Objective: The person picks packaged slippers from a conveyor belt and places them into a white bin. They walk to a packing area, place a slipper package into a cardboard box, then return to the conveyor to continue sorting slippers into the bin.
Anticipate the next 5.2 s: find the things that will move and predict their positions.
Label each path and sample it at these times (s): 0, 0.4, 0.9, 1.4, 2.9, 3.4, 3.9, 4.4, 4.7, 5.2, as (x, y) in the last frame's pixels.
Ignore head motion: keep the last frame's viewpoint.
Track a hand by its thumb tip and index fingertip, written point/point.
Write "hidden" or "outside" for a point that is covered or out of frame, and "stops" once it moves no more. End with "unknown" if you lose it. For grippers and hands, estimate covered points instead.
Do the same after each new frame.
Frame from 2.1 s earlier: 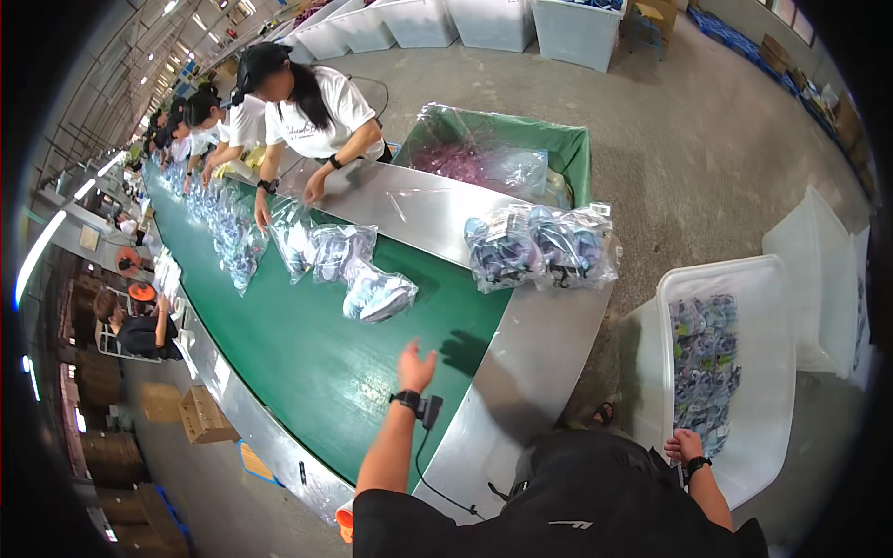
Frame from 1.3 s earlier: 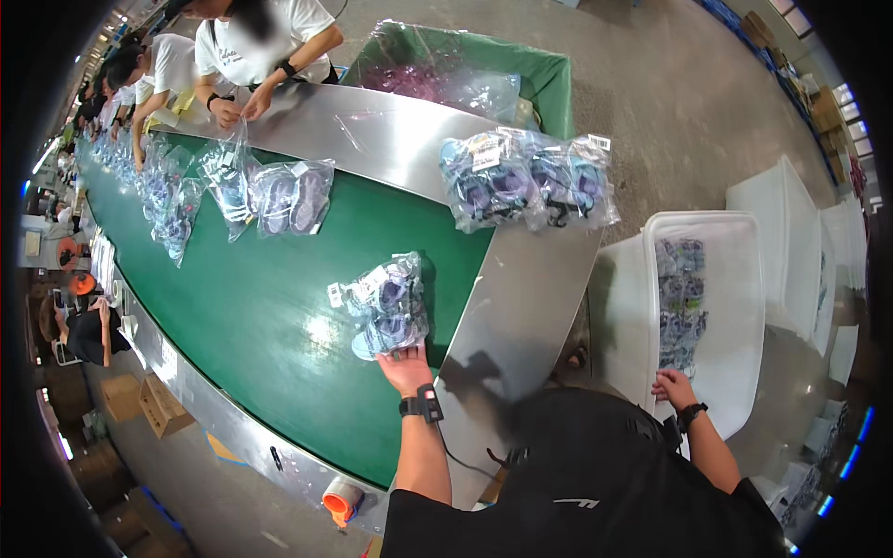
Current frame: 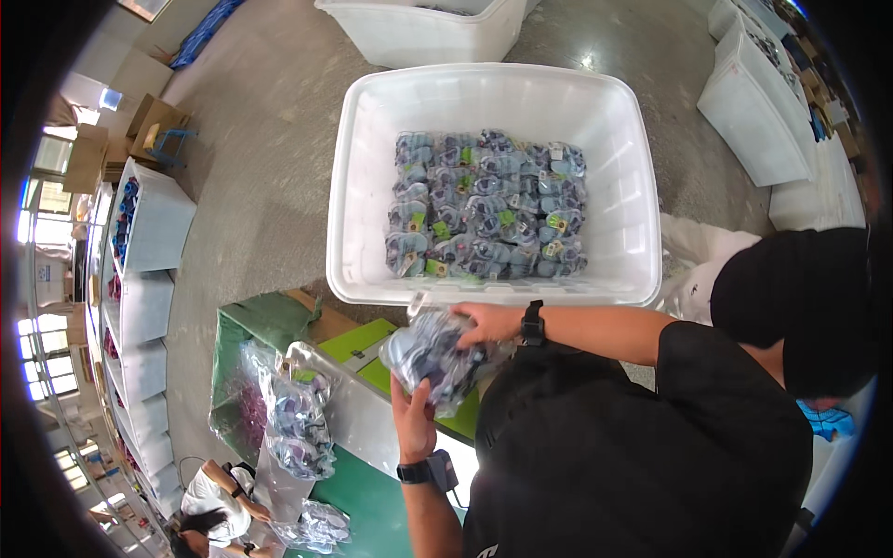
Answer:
bagged pair of blue-purple slippers: (440, 357) (535, 249) hidden hidden hidden hidden hidden hidden hidden hidden
bagged pair of blue-purple slippers: (324, 527) (324, 527) (324, 527) (324, 527) (376, 483) (419, 466) (405, 458) (436, 384) (472, 349) (539, 223)
left hand: (423, 386)/(411, 366) (423, 399)/(412, 389) (434, 452)/(424, 447) (415, 468)/(408, 469) (415, 484)/(392, 492) (420, 489)/(420, 487) (410, 465)/(395, 476) (419, 389)/(411, 380) (445, 362)/(438, 350) (449, 419)/(438, 415)
right hand: (459, 345)/(450, 316) (549, 241)/(551, 249) (541, 278)/(543, 280) (546, 251)/(549, 255) (513, 319)/(518, 314) (506, 313)/(508, 308) (487, 316)/(487, 311) (453, 362)/(447, 329) (488, 324)/(480, 294) (555, 222)/(556, 230)

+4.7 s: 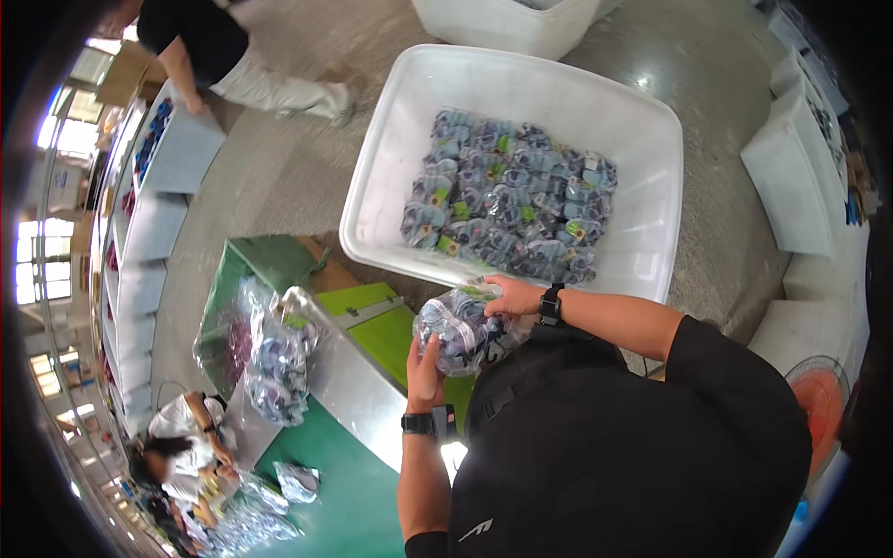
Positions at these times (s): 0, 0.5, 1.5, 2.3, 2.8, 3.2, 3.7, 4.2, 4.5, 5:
bagged pair of blue-purple slippers: (465, 331) (558, 225) hidden hidden hidden hidden hidden hidden hidden hidden
bagged pair of blue-purple slippers: (297, 483) (297, 483) (297, 483) (313, 468) (321, 456) (373, 441) (351, 444) (358, 409) (412, 370) (512, 262)
left hand: (435, 338)/(432, 324) (426, 395)/(416, 388) (407, 444)/(403, 444) (318, 473)/(319, 483) (342, 450)/(340, 461) (392, 456)/(390, 452) (375, 440)/(364, 453) (365, 421)/(357, 407) (412, 382)/(399, 362) (417, 381)/(397, 371)
right hand: (485, 311)/(485, 280) (574, 228)/(573, 237) (551, 237)/(554, 242) (522, 269)/(527, 268) (500, 264)/(508, 259) (508, 268)/(516, 263) (507, 283)/(511, 284) (416, 338)/(420, 330) (427, 353)/(426, 327) (530, 251)/(532, 255)

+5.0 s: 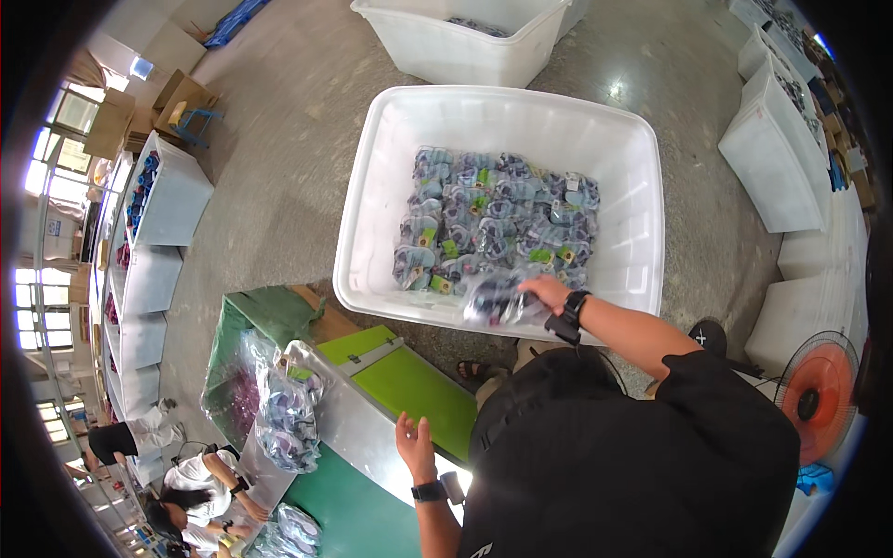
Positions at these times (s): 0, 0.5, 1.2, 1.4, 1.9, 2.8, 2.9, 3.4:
bagged pair of blue-purple slippers: (502, 299) (548, 226) hidden hidden hidden hidden hidden hidden
bagged pair of blue-purple slippers: (297, 530) (297, 530) (297, 530) (297, 530) (297, 530) (335, 506) (336, 506) (343, 493)
left hand: (423, 422)/(403, 414) (431, 452)/(418, 446) (428, 461)/(419, 460) (420, 473)/(412, 472) (344, 496)/(337, 501) (359, 519)/(360, 502) (357, 516)/(360, 501) (349, 494)/(359, 490)
right hand: (519, 285)/(522, 287) (560, 242)/(562, 250) (562, 237)/(563, 250) (544, 241)/(548, 249) (509, 269)/(512, 264) (491, 305)/(487, 285) (494, 306)/(490, 287) (505, 308)/(502, 290)

